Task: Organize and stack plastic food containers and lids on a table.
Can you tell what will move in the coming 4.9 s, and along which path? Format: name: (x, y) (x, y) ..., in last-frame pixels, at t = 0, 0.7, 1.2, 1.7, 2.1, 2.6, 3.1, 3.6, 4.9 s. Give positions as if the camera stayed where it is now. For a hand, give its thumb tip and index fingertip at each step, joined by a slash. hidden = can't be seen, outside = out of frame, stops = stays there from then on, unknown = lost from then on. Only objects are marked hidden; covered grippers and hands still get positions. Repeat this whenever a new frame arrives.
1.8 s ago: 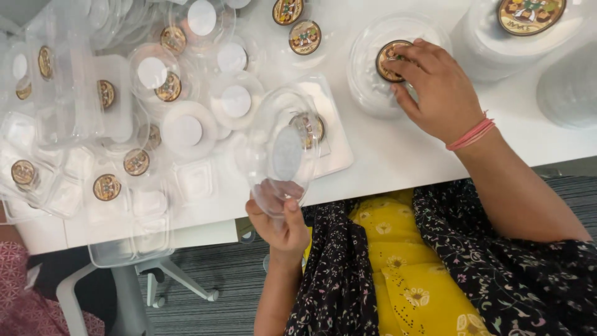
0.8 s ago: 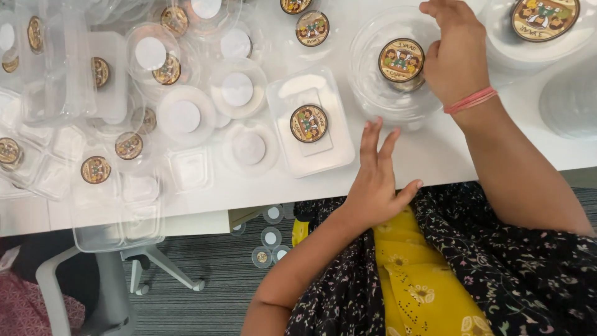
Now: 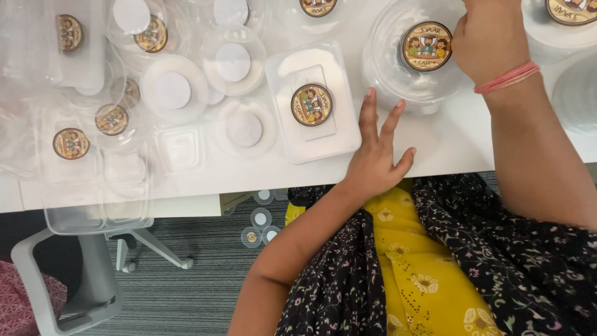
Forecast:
large clear round lid with sticker: (426, 47) (420, 44) (389, 52) (420, 43) stops
small clear round lid with sticker: (243, 129) (243, 129) (243, 129) (243, 129) (239, 126) (199, 130) (408, 147) (586, 9) outside
left hand: (414, 150)/(401, 102) (412, 146)/(396, 96) (401, 157)/(390, 115) (268, 165)/(263, 153) (285, 135)/(225, 113) (221, 152)/(214, 127) (387, 176)/(400, 147) (336, 168)/(329, 136) (299, 22)/outside
right hand: (477, 22)/(459, 3) (463, 26)/(446, 10) (387, 57)/(382, 28) (414, 71)/(410, 56) (405, 105)/(403, 91) (383, 140)/(378, 116) (383, 194)/(383, 130) (523, 75)/(584, 8) (445, 149)/(485, 73)

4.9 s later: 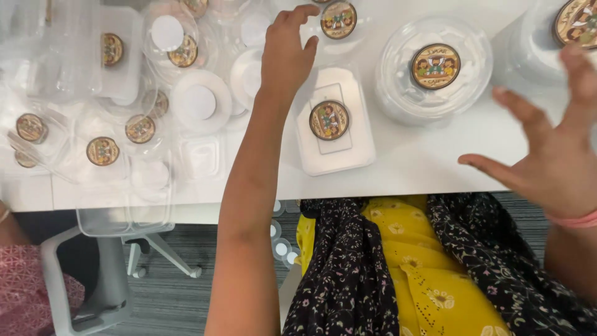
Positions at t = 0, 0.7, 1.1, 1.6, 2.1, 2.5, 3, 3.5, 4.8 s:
small clear round lid with sticker: hidden outside outside (503, 43) outside outside outside stops
small clear round lid with sticker: (339, 20) (339, 20) (339, 20) (339, 20) (339, 20) (339, 20) (339, 20) (339, 21) (449, 153)
left hand: (314, 41)/(316, 11) (308, 24)/(300, 12) (296, 13)/outside (401, 77)/(410, 75) (425, 120)/(409, 69) (405, 138)/(406, 108) (310, 74)/(311, 52) (347, 56)/outside (426, 183)/(519, 139)
right hand: (456, 165)/(497, 91) (443, 168)/(447, 134) (445, 175)/(452, 141) (449, 160)/(497, 103) (572, 107)/outside outside/(583, 46) (564, 75)/(579, 34) (533, 93)/(562, 58) (424, 198)/(420, 127)

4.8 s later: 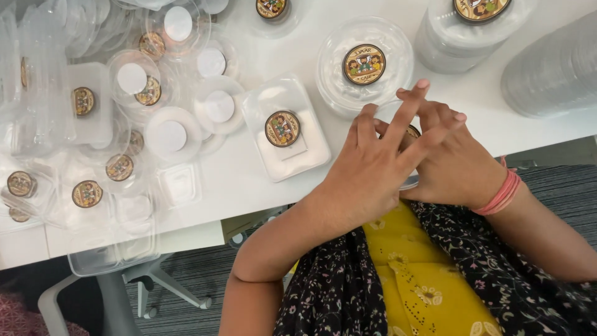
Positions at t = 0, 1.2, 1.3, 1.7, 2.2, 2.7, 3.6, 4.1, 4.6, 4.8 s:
large clear round lid with sticker: (364, 64) (346, 63) (338, 59) stops
small clear round lid with sticker: (403, 145) hidden hidden (434, 66) (444, 72) (444, 80) (426, 41) stops
short stack of large round lids: (364, 72) (346, 72) (338, 68) stops
medium stack of round lids: (462, 35) (451, 43) (450, 43) (425, 82) (436, 84) (438, 90) (415, 59) stops
tall stack of round lids: (552, 73) (552, 73) (552, 73) (552, 73) (552, 73) (552, 73) (565, 82) (558, 82) (554, 76) (559, 75)
left hand: (390, 176)/(456, 122) (427, 125)/(399, 69) (417, 118)/(387, 64) (432, 134)/(382, 56) (437, 140)/(393, 58) (439, 142)/(395, 62) (431, 121)/(373, 77) (520, 133)/(490, 67) (526, 102)/(503, 39) (528, 107)/(502, 41)

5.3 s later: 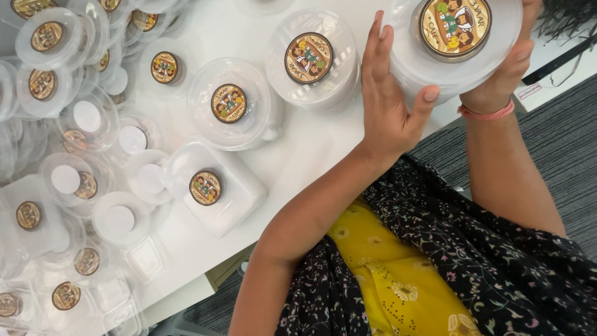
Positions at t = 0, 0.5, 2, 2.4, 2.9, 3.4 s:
tall stack of round lids: (446, 49) (447, 53) (448, 59) (453, 63) (468, 53) (448, 41)
left hand: (435, 90)/(385, 37) (444, 97)/(389, 47) (440, 121)/(368, 72) (443, 125)/(371, 70) (461, 116)/(372, 57) (465, 84)/(362, 25)
right hand: (524, 55)/outside (524, 68)/outside (431, 61)/(451, 33) (462, 64)/(476, 29) (481, 45)/(521, 7) outside

